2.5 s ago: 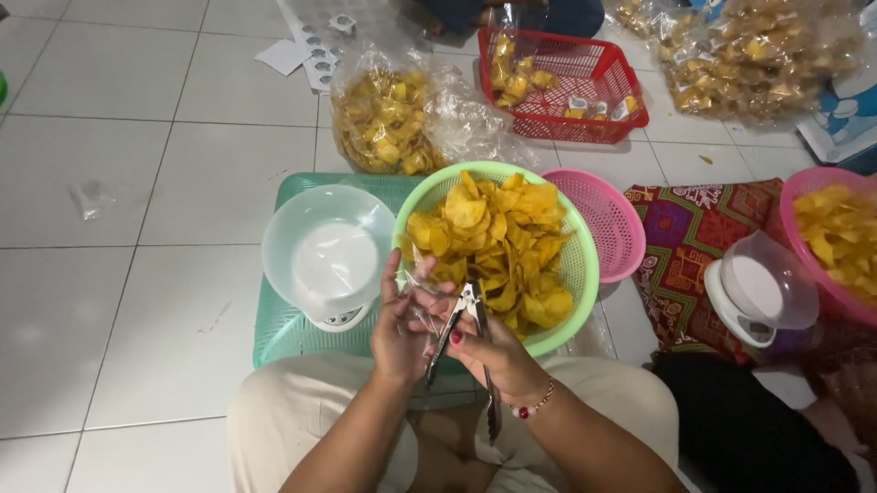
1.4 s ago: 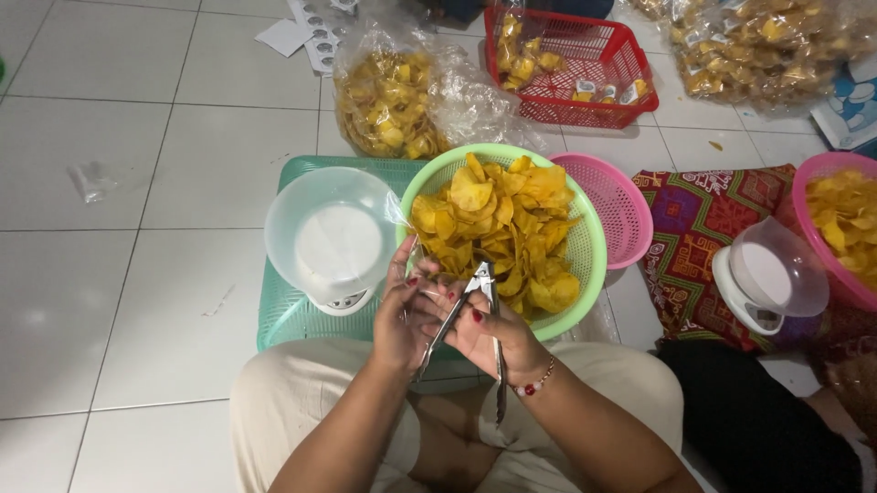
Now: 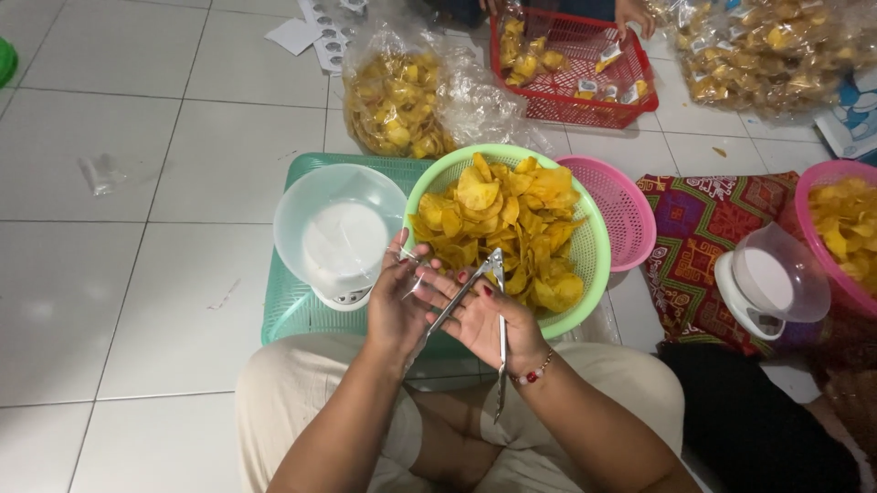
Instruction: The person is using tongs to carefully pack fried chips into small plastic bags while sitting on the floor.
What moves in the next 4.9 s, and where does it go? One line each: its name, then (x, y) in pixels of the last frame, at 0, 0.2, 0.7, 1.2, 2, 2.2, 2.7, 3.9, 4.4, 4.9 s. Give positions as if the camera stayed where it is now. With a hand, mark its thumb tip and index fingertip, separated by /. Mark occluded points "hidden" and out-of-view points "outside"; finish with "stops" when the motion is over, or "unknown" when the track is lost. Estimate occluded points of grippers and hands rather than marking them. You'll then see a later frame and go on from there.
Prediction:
metal tongs: (473, 322) (474, 321) (488, 319) (572, 249) (526, 264) (573, 237) (578, 231) (631, 240) (555, 313) (518, 306)
small clear plastic bag: (422, 285) (420, 281) (400, 276) (404, 276) (405, 277) (402, 277) (401, 277) (412, 285) (420, 282) (421, 282)
yellow fried chip: hidden hidden hidden hidden hidden hidden hidden hidden (430, 327) (412, 282)
left hand: (405, 267)/(404, 231) (405, 267)/(404, 231) (382, 257)/(381, 221) (380, 255)/(382, 223) (379, 256)/(382, 225) (378, 256)/(380, 224) (376, 255)/(380, 225) (378, 250)/(393, 226) (388, 247)/(410, 228) (404, 253)/(425, 227)
right hand: (486, 288)/(467, 279) (487, 285)/(465, 278) (510, 263)/(462, 276) (562, 238)/(584, 210) (503, 291)/(519, 227) (534, 258)/(568, 197) (550, 240)/(552, 222) (618, 241)/(623, 220) (535, 340)/(529, 311) (491, 321)/(487, 296)

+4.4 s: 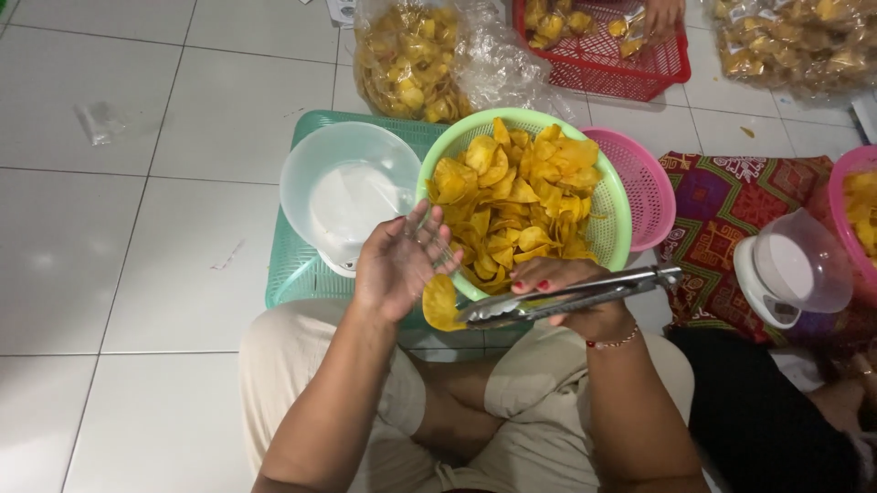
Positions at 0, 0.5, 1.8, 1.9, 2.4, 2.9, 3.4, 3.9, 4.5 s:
metal tongs: (573, 296) (534, 287) (522, 289) (523, 290) (514, 305) (522, 300) (542, 300) (540, 310) (493, 308)
small clear plastic bag: (430, 257) (432, 258) (438, 242) (434, 243) (434, 237) (434, 236) (417, 267) (409, 261) (440, 245)
yellow fried chip: (441, 304) (424, 257) (436, 207) (431, 210) (424, 204) (415, 197) (386, 227) (377, 221) (424, 214)
left hand: (399, 220)/(423, 202) (415, 227)/(438, 201) (428, 224)/(449, 219) (417, 220)/(449, 208) (425, 223)/(442, 217) (442, 242)/(451, 207) (357, 212)/(356, 187) (333, 203)/(340, 181) (416, 225)/(415, 197)
right hand: (549, 322)/(546, 292) (504, 300)/(502, 275) (489, 280)/(495, 261) (489, 282)/(494, 263) (482, 293)/(485, 276) (491, 293)/(497, 275) (502, 302)/(512, 276) (496, 322)/(506, 296) (477, 283)/(463, 276)

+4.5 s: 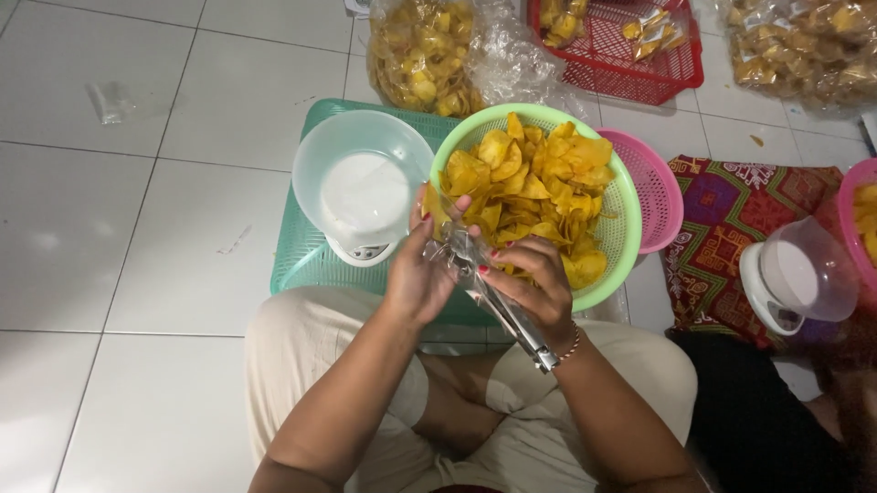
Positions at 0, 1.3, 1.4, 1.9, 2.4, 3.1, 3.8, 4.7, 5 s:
metal tongs: (502, 304) (700, 191) (669, 138) (552, 266) (559, 284) (603, 351) (611, 396) (553, 240) (568, 232)
small clear plastic bag: (449, 240) (497, 192) (482, 166) (415, 234) (412, 246) (414, 248) (416, 255) (412, 251) (412, 249)
yellow fried chip: (434, 208) (470, 178) (469, 163) (370, 174) (362, 185) (364, 192) (373, 188) (364, 193) (363, 193)
left hand: (427, 218)/(426, 191) (390, 189)/(458, 196) (401, 192)/(465, 201) (321, 190)/(361, 160) (333, 189)/(362, 173) (347, 199)/(365, 185) (357, 199)/(378, 181) (350, 200)/(369, 183) (351, 199)/(369, 183)
right hand: (486, 278)/(473, 270) (619, 179)/(642, 152) (584, 146)/(598, 117) (512, 266)/(516, 247) (510, 301)/(532, 251) (573, 376)/(543, 321) (529, 402)/(535, 373) (518, 256)/(537, 232) (534, 241)/(544, 229)

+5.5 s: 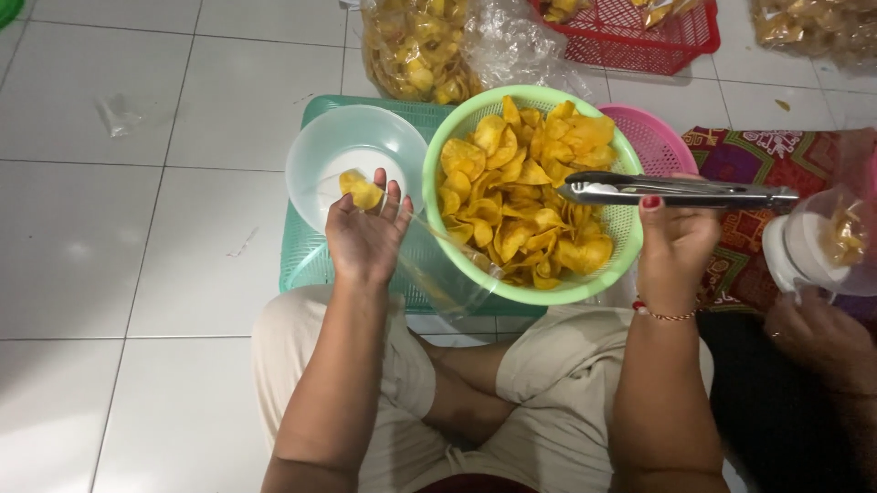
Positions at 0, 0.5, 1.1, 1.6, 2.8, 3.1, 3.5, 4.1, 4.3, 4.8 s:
metal tongs: (678, 193) (616, 218) (574, 314) (511, 283) (586, 215) (672, 240) (530, 294) (506, 290) (579, 271) (644, 201)
small clear plastic bag: (414, 244) (413, 247) (420, 243) (429, 234) (415, 228) (410, 227) (426, 229) (439, 230) (416, 226) (409, 227)
yellow fried chip: (360, 189) (361, 194) (376, 190) (402, 190) (356, 185) (353, 187) (373, 188) (393, 187) (359, 183) (344, 183)
yellow fried chip: hidden hidden (449, 254) (430, 219) (386, 200) (383, 200) (406, 203) (420, 208) (389, 200) (374, 200)
yellow fried chip: hidden hidden hidden hidden hidden (553, 243) (443, 225) (432, 220) (403, 211) (387, 213)
left hand: (349, 198)/(363, 176) (345, 198)/(366, 181) (358, 199)/(381, 175) (384, 201)/(413, 178) (339, 197)/(359, 175) (341, 197)/(359, 171) (354, 198)/(377, 177) (379, 199)/(402, 176) (341, 192)/(360, 169) (326, 194)/(346, 176)
right hand: (642, 197)/(666, 175) (576, 220)/(595, 205) (530, 320)/(552, 307) (501, 290)/(496, 269) (547, 216)/(567, 197) (653, 259)/(672, 222) (503, 296)/(517, 287) (498, 288)/(493, 278) (543, 279)/(564, 255) (619, 213)/(639, 193)

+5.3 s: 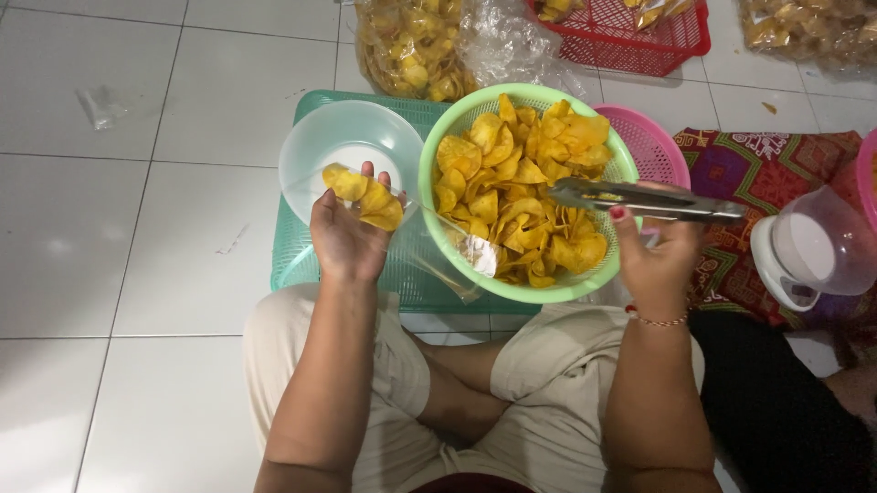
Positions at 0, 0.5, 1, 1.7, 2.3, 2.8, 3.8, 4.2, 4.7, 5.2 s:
metal tongs: (647, 201) (662, 198) (672, 203) (639, 197) (647, 195) (652, 195) (509, 243) (509, 238) (507, 242) (507, 245)
yellow fried chip: (386, 214) (389, 215) (391, 215) (393, 217) (394, 218) (392, 217) (387, 202) (385, 203) (386, 195) (392, 198)
left hand: (326, 192)/(347, 172) (334, 193)/(352, 166) (334, 189)/(355, 170) (338, 189)/(358, 171) (338, 190)/(358, 173) (336, 191)/(356, 174) (334, 192)/(338, 167) (338, 192)/(343, 165) (348, 197)/(351, 158) (355, 200)/(352, 160)
right hand: (620, 206)/(638, 193) (645, 206)/(655, 204) (651, 203)/(665, 195) (630, 197)/(632, 205) (637, 192)/(639, 203) (643, 194)/(640, 191) (504, 255)/(523, 242) (505, 249)/(521, 238) (490, 258)/(510, 238) (490, 261)/(511, 241)

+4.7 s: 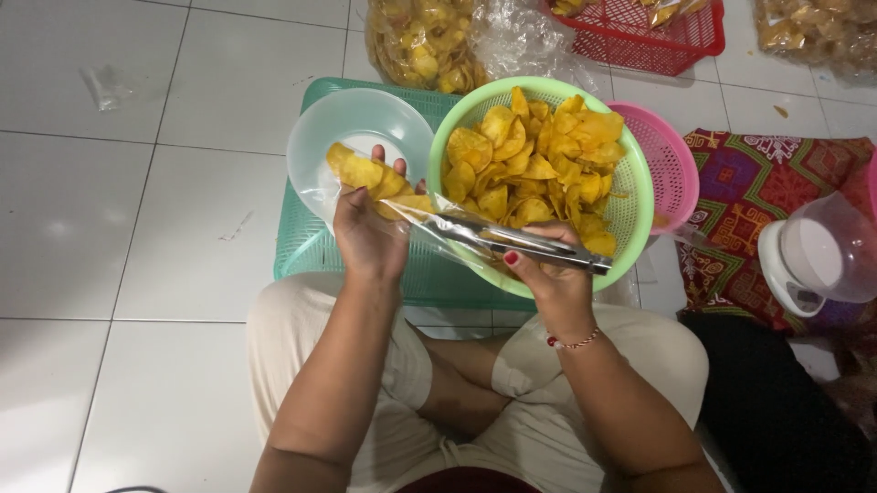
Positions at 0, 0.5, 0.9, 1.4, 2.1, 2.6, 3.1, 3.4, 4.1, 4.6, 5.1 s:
metal tongs: (518, 241) (518, 243) (528, 241) (513, 241) (509, 245) (564, 246) (551, 264) (568, 263) (578, 262) (610, 273) (658, 221)
small clear plastic bag: (414, 212) (415, 212) (418, 213) (421, 214) (436, 210) (402, 197) (415, 207) (444, 203) (432, 196) (423, 201) (412, 197)
yellow fried chip: (351, 166) (355, 166) (356, 166) (363, 166) (396, 172) (327, 162) (357, 164) (388, 170) (365, 150) (377, 157) (383, 164)
yellow fried chip: (384, 181) (390, 183) (389, 183) (395, 185) (418, 185) (357, 165) (385, 172) hidden hidden hidden hidden
yellow fried chip: (396, 189) (402, 192) (405, 193) (413, 197) hidden hidden hidden hidden hidden hidden hidden
yellow fried chip: (407, 207) (411, 210) (407, 211) (402, 214) (438, 205) (380, 188) (404, 197) hidden hidden hidden hidden
left hand: (359, 190)/(362, 151) (365, 194)/(363, 153) (364, 192)/(366, 154) (353, 182)/(386, 150) (414, 193)/(402, 166) (359, 179)/(338, 150) (384, 186)/(375, 153) (412, 190)/(413, 165) (405, 187)/(408, 166) (374, 176)/(400, 153) (359, 174)/(393, 154)
right hand: (500, 256)/(521, 236) (501, 259)/(522, 239) (515, 249)/(531, 232) (509, 252)/(522, 235) (496, 258)/(514, 238) (538, 267)/(577, 235) (522, 265)/(544, 255) (542, 266)/(565, 256) (551, 263)/(578, 251) (578, 274)/(613, 255) (620, 236)/(663, 195)

